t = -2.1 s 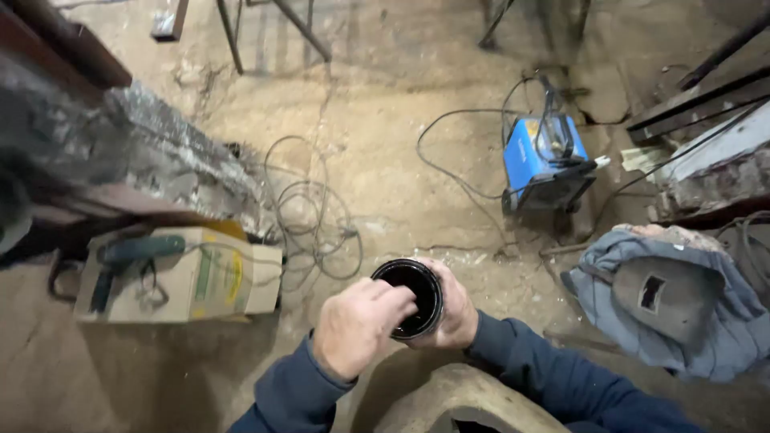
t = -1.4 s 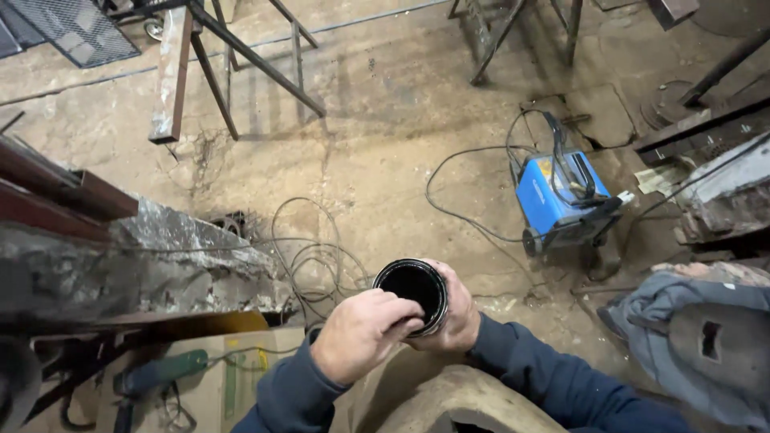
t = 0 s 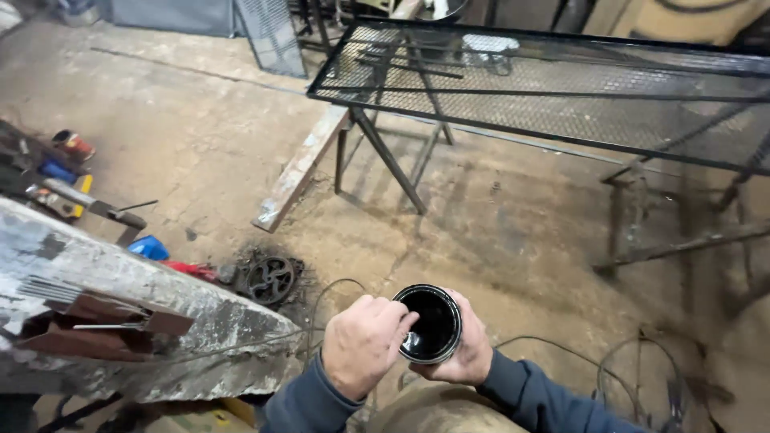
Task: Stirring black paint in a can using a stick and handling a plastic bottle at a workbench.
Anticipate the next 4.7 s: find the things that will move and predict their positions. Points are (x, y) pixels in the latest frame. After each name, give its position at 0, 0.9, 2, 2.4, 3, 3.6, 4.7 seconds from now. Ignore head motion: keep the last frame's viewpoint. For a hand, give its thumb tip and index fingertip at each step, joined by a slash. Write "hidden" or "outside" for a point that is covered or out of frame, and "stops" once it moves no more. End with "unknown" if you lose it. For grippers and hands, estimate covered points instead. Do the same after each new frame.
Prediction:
open can of black paint: (425, 324) (416, 302) (421, 299) (423, 303) stops
thin stirring stick: (410, 324) (420, 313) (428, 301) hidden hidden hidden hidden
left hand: (415, 323)/(410, 320) (420, 317)/(413, 309) (428, 307)/(420, 304) (428, 306)/(421, 294) (430, 316)/(420, 315) (424, 303)/(417, 298) (434, 308)/(428, 304)
right hand: (414, 361)/(431, 292) (429, 339)/(416, 262) (438, 334)/(417, 259) (437, 339)/(414, 267) (436, 344)/(417, 272) stops

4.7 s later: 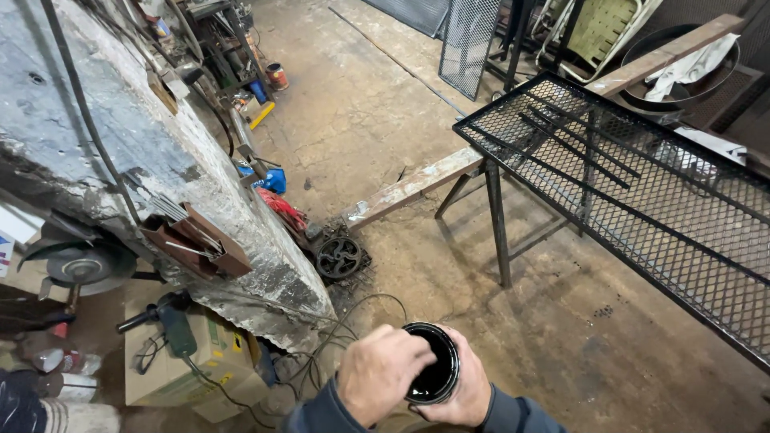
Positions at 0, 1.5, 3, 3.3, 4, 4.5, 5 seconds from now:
thin stirring stick: hidden hidden (409, 355) (412, 359) (419, 371) (415, 371) (411, 372)
left hand: (432, 366)/(428, 360) (424, 363)/(419, 357) (413, 358)/(407, 356) (427, 391)/(432, 377) (416, 373)/(413, 367) (426, 380)/(429, 368) (411, 367)/(407, 359)

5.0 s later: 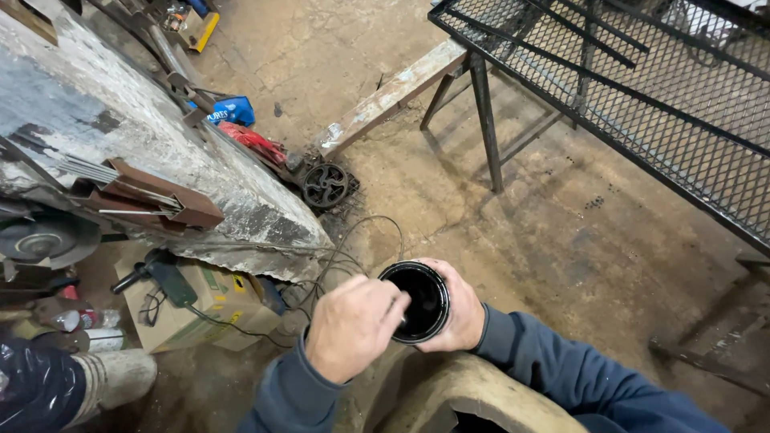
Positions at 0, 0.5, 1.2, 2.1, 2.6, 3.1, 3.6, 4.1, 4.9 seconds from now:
left hand: (404, 304)/(399, 296) (419, 319)/(418, 307) (424, 323)/(423, 313) (411, 310)/(407, 305) (422, 317)/(423, 308) (410, 308)/(404, 303) (426, 321)/(425, 311) (403, 299)/(399, 293) (418, 321)/(414, 311)

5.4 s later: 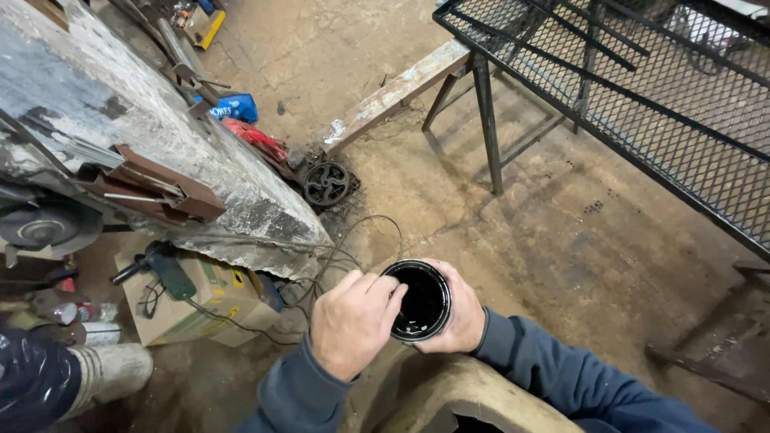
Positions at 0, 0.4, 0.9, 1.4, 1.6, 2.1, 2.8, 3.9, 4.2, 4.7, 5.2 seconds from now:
open can of black paint: (414, 301) (417, 301) (419, 307) (427, 303) (426, 306) (432, 302) (432, 302) (428, 300) (428, 299) (422, 301) (420, 301)
thin stirring stick: (402, 297) (417, 302) hidden hidden hidden hidden hidden hidden hidden hidden hidden
left hand: (406, 300)/(401, 295) (414, 302)/(405, 302) (429, 324)/(430, 317) (422, 295)/(411, 293) (437, 322)/(433, 314) (426, 294)/(414, 293) (427, 294)/(416, 291) (427, 302)/(415, 299) (426, 290)/(414, 288) (431, 320)/(426, 314) (418, 294)/(413, 290)
right hand: (414, 340)/(418, 262) (415, 339)/(420, 263) (407, 343)/(420, 271) (415, 331)/(436, 269) (417, 325)/(423, 278) (418, 323)/(444, 268) (423, 322)/(442, 270) (419, 332)/(438, 268) (419, 334)/(442, 265) (415, 335)/(434, 265) (412, 334)/(430, 264)

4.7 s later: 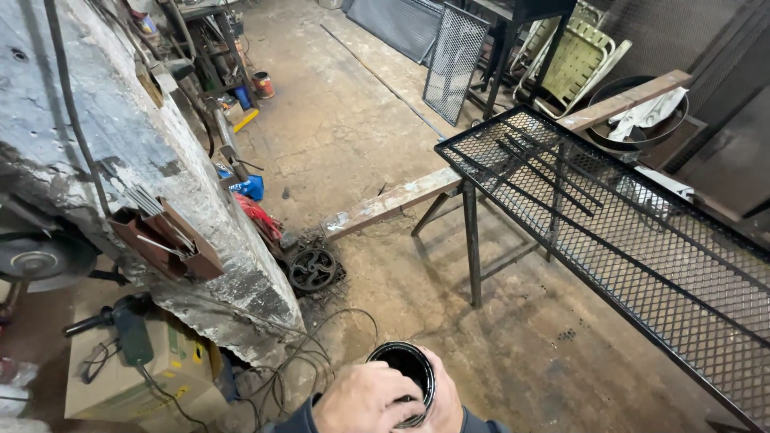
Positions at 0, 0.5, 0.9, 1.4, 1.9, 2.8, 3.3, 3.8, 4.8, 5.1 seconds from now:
thin stirring stick: hidden hidden hidden hidden (391, 370) (393, 366) (401, 373) (402, 388) (396, 388) (395, 386)
left hand: (413, 403)/(407, 396) (401, 375)/(396, 371) (399, 378)/(388, 376) (410, 405)/(406, 398) (391, 381)/(390, 373) (391, 366)/(385, 360) (396, 375)/(394, 363) (399, 395)/(395, 387) stops

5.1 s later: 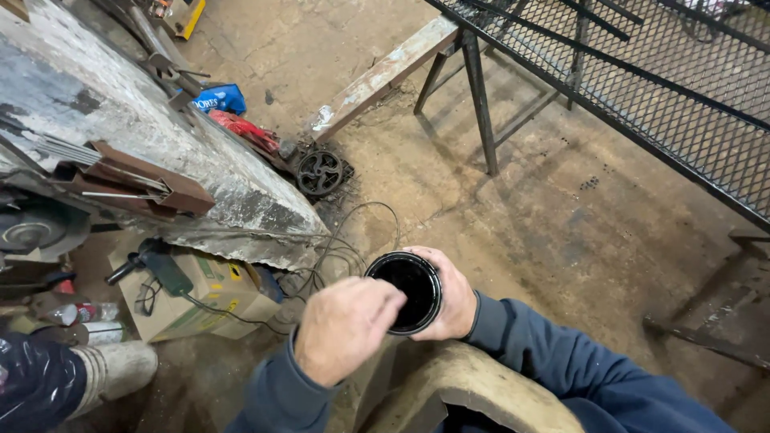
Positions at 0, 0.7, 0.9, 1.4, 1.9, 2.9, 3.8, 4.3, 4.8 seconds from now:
thin stirring stick: (402, 297) (396, 287) (399, 289) (406, 294) (396, 312) (399, 295) (410, 296) stops
left hand: (402, 304)/(398, 296) (399, 294)/(394, 288) (405, 315)/(406, 305) (401, 299)/(397, 286) (397, 314)/(395, 303) (403, 299)/(398, 288) (411, 303)/(407, 295) (421, 315)/(418, 302) (410, 298)/(405, 287)

